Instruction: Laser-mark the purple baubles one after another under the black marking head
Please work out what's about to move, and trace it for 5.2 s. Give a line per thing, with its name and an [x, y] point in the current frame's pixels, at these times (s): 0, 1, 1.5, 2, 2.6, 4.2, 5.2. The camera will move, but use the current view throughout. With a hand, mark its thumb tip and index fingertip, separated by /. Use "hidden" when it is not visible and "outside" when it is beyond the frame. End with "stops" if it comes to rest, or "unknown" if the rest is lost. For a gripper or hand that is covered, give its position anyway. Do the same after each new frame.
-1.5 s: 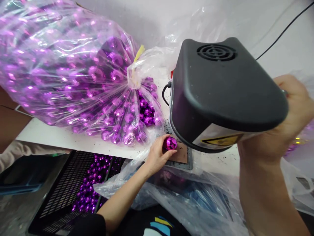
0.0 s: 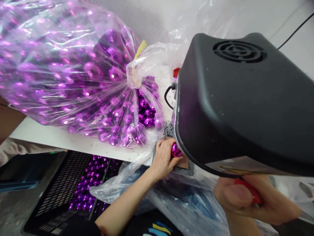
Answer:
purple faceted bauble: [176, 150] [176, 151] [167, 184] hidden hidden hidden hidden
purple faceted bauble: hidden hidden [147, 123] [151, 122] [166, 147] [174, 151] [176, 149]
red machine lever handle: [248, 190] hidden hidden hidden hidden hidden [224, 182]
left hand: [181, 156]/[181, 144] [177, 156]/[178, 143] [154, 143]/[159, 138] [156, 128]/[153, 114] [171, 150]/[168, 139] [182, 155]/[181, 145] [183, 155]/[181, 143]
right hand: [217, 180]/[220, 178] outside/[273, 122] [308, 106]/[270, 111] [292, 98]/[261, 106] [308, 97]/[264, 109] unknown

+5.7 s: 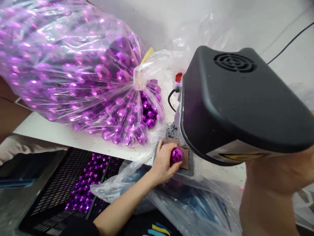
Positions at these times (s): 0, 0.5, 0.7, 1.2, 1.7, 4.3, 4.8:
purple faceted bauble: [177, 155] [170, 189] hidden hidden hidden hidden hidden
purple faceted bauble: hidden hidden [153, 122] [164, 147] [175, 148] [177, 151] [170, 184]
left hand: [179, 162]/[179, 148] [153, 128]/[158, 122] [154, 124]/[155, 116] [164, 144]/[166, 140] [178, 153]/[176, 141] [180, 156]/[179, 143] [136, 137]/[130, 127]

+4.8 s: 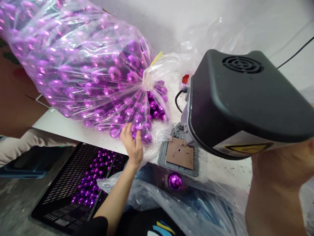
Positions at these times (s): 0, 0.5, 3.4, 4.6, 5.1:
left hand: [143, 135]/[137, 125] [140, 128]/[144, 124] [133, 132]/[133, 118] [142, 120]/[148, 111] [150, 130]/[154, 121]

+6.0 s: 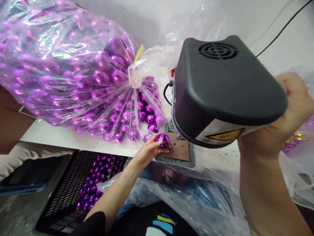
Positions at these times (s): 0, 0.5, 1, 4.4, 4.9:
purple faceted bauble: [163, 141] [167, 141] [176, 141] [172, 170] hidden
left hand: [163, 141]/[165, 135] [169, 141]/[167, 134] [181, 146]/[178, 137] [165, 148]/[160, 139] [157, 130]/[153, 124]
right hand: [272, 79]/[247, 95] [268, 78]/[247, 94] [281, 77]/[249, 94] unknown

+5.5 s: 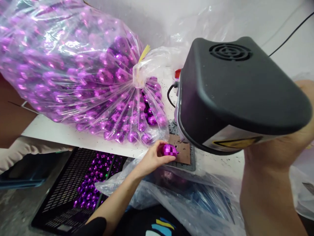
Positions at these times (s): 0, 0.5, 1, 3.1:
purple faceted bauble: [170, 151] [176, 147] [177, 141] [179, 146]
red machine lever handle: hidden [304, 99] hidden [251, 177]
left hand: [175, 156]/[171, 143] [181, 151]/[179, 139] [185, 149]/[178, 137] [185, 151]/[181, 139]
right hand: [286, 89]/[254, 98] [281, 85]/[257, 100] [286, 85]/[256, 99] [232, 164]/[233, 160]

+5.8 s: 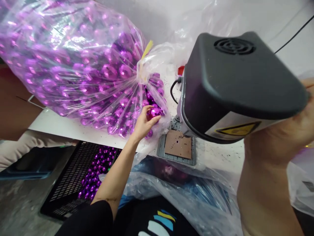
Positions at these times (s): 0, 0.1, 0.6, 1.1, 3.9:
purple faceted bauble: [155, 113] [151, 118] [172, 140] [171, 138] [180, 141]
left hand: [159, 116]/[155, 107] [155, 120]/[152, 110] [177, 144]/[173, 134] [172, 137]/[171, 133] [185, 146]/[182, 134]
right hand: [294, 82]/[265, 95] [302, 81]/[266, 94] [283, 80]/[259, 92] [282, 78]/[261, 92] unknown

